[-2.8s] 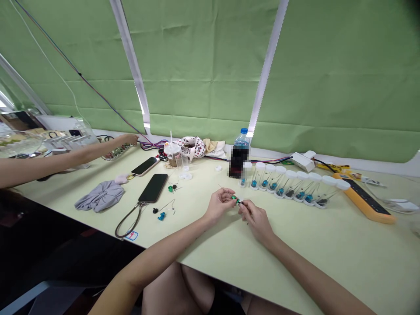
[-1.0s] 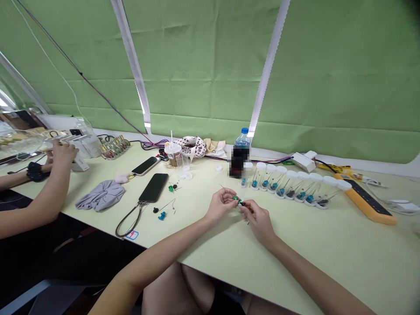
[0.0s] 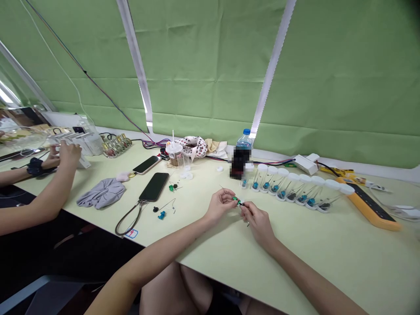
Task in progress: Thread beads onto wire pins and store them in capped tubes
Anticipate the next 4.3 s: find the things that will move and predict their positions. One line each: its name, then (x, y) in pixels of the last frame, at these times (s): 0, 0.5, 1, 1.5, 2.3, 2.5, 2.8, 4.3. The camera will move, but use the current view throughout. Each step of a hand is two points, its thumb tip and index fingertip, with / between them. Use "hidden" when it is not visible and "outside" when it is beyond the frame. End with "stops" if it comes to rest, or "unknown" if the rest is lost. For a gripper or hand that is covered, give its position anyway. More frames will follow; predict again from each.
right hand: (243, 208)/(241, 209) (244, 208)/(241, 210) (242, 209)/(242, 207) (243, 208)/(241, 212) (242, 206)/(241, 212) (239, 206)/(239, 208) (238, 208)/(239, 200) (241, 205)/(239, 204)

